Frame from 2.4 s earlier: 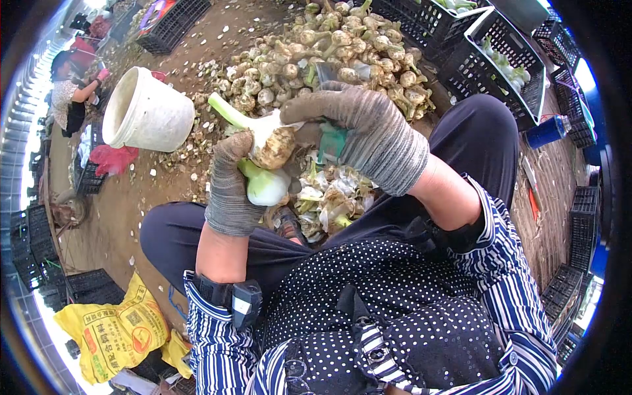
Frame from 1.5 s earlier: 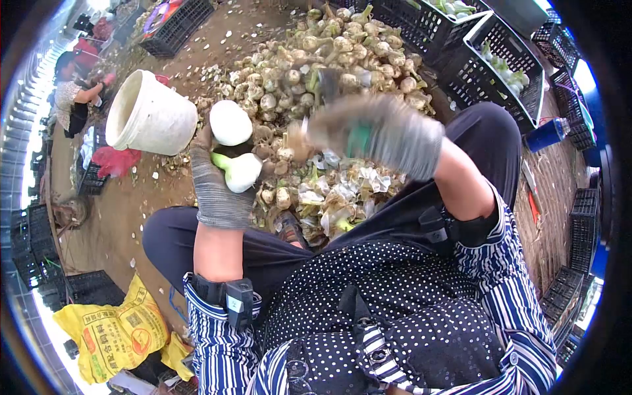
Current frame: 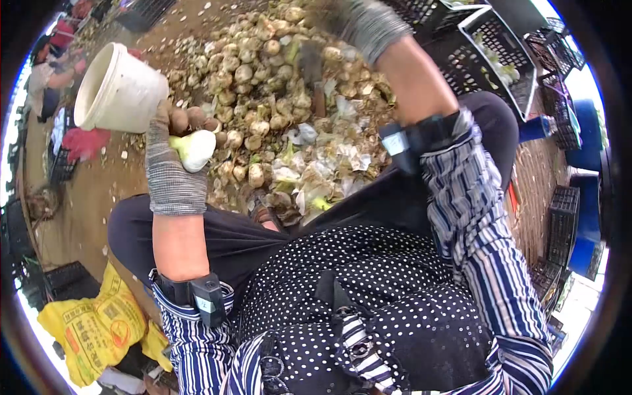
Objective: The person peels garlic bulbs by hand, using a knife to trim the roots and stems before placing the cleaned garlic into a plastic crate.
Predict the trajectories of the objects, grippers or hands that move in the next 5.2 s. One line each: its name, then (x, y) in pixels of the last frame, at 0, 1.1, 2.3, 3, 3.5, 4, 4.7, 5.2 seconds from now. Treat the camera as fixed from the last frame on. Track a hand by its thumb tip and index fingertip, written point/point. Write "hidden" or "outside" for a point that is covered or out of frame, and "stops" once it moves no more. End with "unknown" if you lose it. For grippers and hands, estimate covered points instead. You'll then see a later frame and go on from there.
garlic bulb with green stem: (196, 149) (212, 148) (243, 152) (257, 163) (253, 161) (240, 162) (221, 150) (240, 150)
garlic bulb with green stem: hidden (194, 79) (257, 96) (284, 131) (275, 95) (261, 104) (220, 100) (243, 100)
left hand: (160, 106)/(176, 115) (167, 97)/(200, 96) (232, 103)/(253, 74) (279, 158)/(283, 96) (260, 115)/(264, 93) (240, 119)/(263, 91) (168, 107)/(219, 88) (205, 95)/(240, 86)
right hand: (329, 5)/(325, 10) (225, 77)/(233, 64) (279, 107)/(276, 113) (302, 102)/(304, 115) (313, 60)/(304, 76) (302, 69)/(291, 82) (302, 133)/(291, 104) (278, 125)/(269, 103)

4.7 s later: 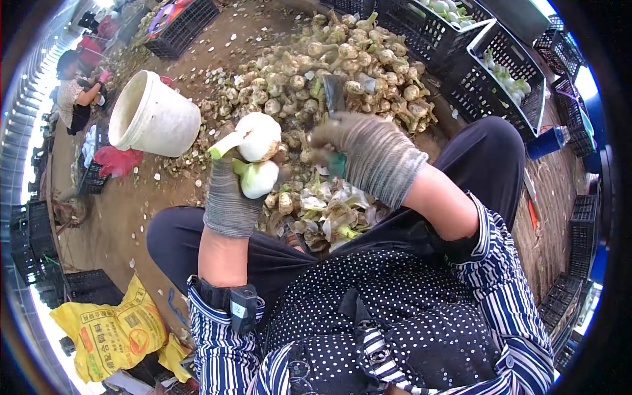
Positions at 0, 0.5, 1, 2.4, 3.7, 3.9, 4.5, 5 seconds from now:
garlic bulb with green stem: (258, 179) (274, 179) (271, 178) (275, 191) (236, 158) (231, 154) (232, 165) (222, 168)
garlic bulb with green stem: (257, 136) (277, 137) (275, 136) (285, 155) (309, 134) (310, 150) (317, 160) hidden
left hand: (213, 141)/(255, 125) (244, 132)/(273, 124) (241, 127)/(271, 120) (251, 137)/(291, 130) (209, 125)/(221, 123) (211, 120)/(222, 129) (208, 131)/(219, 131) (192, 139)/(205, 132)
right hand: (326, 166)/(317, 140) (306, 159)/(298, 141) (302, 164)/(296, 149) (314, 125)/(301, 132) (299, 156)/(296, 132) (304, 169)/(306, 160) (305, 174)/(309, 176) (373, 11)/(367, 15)

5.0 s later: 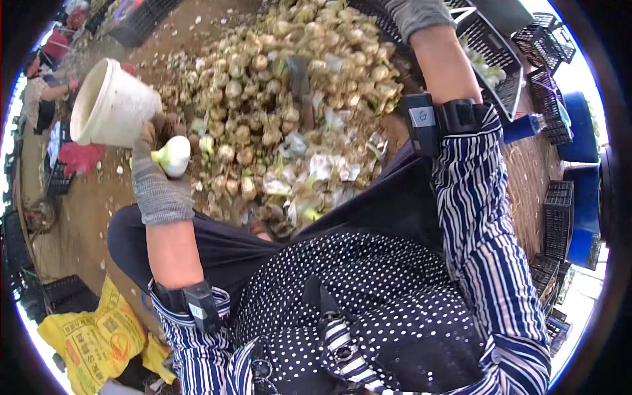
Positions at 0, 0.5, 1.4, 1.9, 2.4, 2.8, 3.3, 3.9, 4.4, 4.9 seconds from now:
garlic bulb with green stem: (174, 156) (177, 168) (189, 167) (200, 156) (229, 159) (233, 184) (227, 188) (237, 181) (248, 188) (238, 185)
garlic bulb with green stem: hidden hidden hidden hidden (225, 98) (244, 134) (242, 141) (254, 118) (268, 136) (252, 128)
left hand: (143, 127)/(156, 118) (138, 139)/(157, 149) (162, 133)/(179, 126) (183, 112)/(194, 110) (184, 93)/(238, 84) (220, 118)/(249, 114) (223, 119)/(251, 126) (240, 123)/(254, 117) (270, 165)/(268, 110) (237, 149)/(253, 103)
right hand: outside (310, 121)/(314, 114) (330, 141)/(336, 133) (313, 149)/(322, 135) (240, 93)/(238, 78) (265, 145)/(278, 123) (275, 147)/(270, 128) (284, 129)/(280, 115) (290, 117)/(288, 125) (314, 137)/(312, 127)

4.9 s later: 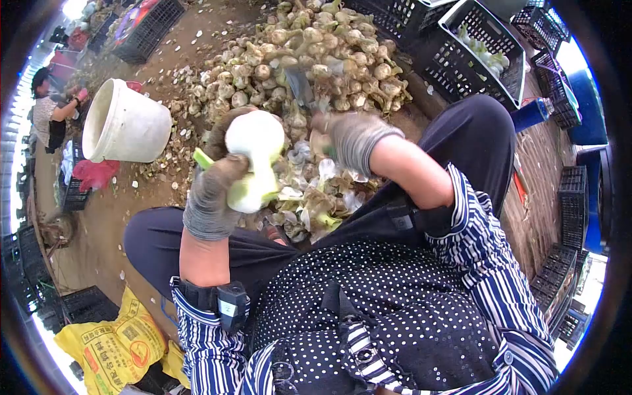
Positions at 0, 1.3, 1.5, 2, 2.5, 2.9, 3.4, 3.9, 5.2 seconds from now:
garlic bulb with green stem: (246, 194) (249, 185) (247, 187) (245, 177) (244, 168) (262, 176) (257, 174) (263, 170) (266, 170)
garlic bulb with green stem: (255, 137) (263, 131) (252, 135) (240, 126) (235, 128) (260, 134) (254, 133) (267, 123) (270, 127)
left hand: (241, 159)/(256, 113) (221, 134)/(273, 110) (220, 133)/(267, 118) (208, 116)/(258, 110) (209, 116)/(245, 113) (240, 120)/(265, 120) (231, 116)/(253, 116) (241, 112)/(253, 112) (250, 115)/(255, 122)
right hand: (320, 142)/(318, 132) (305, 116)/(306, 110) (294, 157)/(288, 148) (323, 199)/(313, 186) (314, 168)/(316, 151) (282, 148)/(267, 130) (285, 152)/(267, 137) (277, 149)/(293, 128) (286, 130)/(288, 133)

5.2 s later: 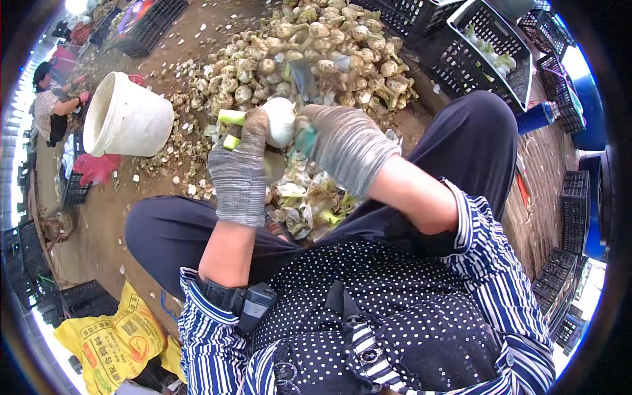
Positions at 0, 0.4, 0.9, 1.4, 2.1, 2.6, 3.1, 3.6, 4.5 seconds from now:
garlic bulb with green stem: (273, 166) (270, 169) (268, 172) (244, 158) (308, 140) (323, 121) hidden hidden hidden
garlic bulb with green stem: (278, 121) (279, 124) (279, 129) (241, 111) (310, 104) (329, 86) hidden hidden hidden
left hand: (257, 109)/(261, 116) (260, 122)/(262, 116) (250, 115)/(272, 116) (210, 110)/(242, 102) (154, 118)/(188, 99) (143, 128)/(164, 111) (142, 133)/(160, 113) (100, 161)/(109, 153) (177, 113)/(214, 119)
right hand: (294, 125)/(295, 128) (305, 126)/(315, 123) (305, 132)/(296, 116) (309, 134)/(306, 120) (321, 75)/(298, 93) (337, 61)/(310, 84) (483, 5)/outside (276, 117)/(277, 109) (227, 117)/(228, 100)

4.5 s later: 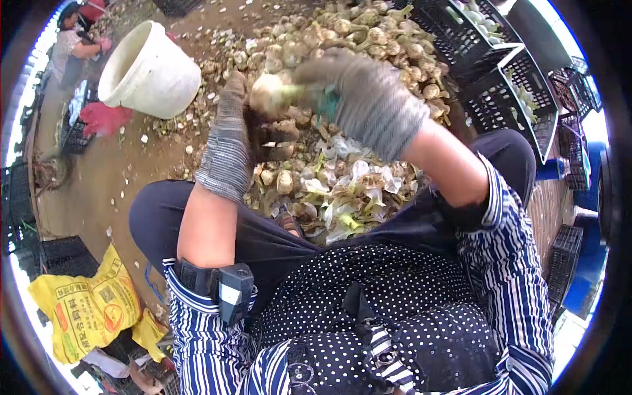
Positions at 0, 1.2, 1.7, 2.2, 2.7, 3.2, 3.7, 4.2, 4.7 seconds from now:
garlic bulb with green stem: (270, 95) (356, 126) (350, 149) (368, 126) (328, 103) (355, 117) (342, 109) (334, 105) (341, 117)
left hand: (243, 75)/(273, 95) (354, 104)/(360, 102) (342, 175)/(361, 122) (378, 150)/(359, 95) (301, 107)/(323, 65) (341, 102)/(345, 89) (328, 95)/(331, 85) (313, 96)/(323, 88) (315, 93)/(336, 92)
right hand: (306, 97)/(306, 80) (371, 136)/(354, 142) (377, 138)/(367, 135) (400, 113)/(386, 117) (377, 139)/(367, 131) (382, 139)/(380, 109) (372, 135)/(368, 104) (364, 133)/(360, 113) (388, 121)/(373, 115)

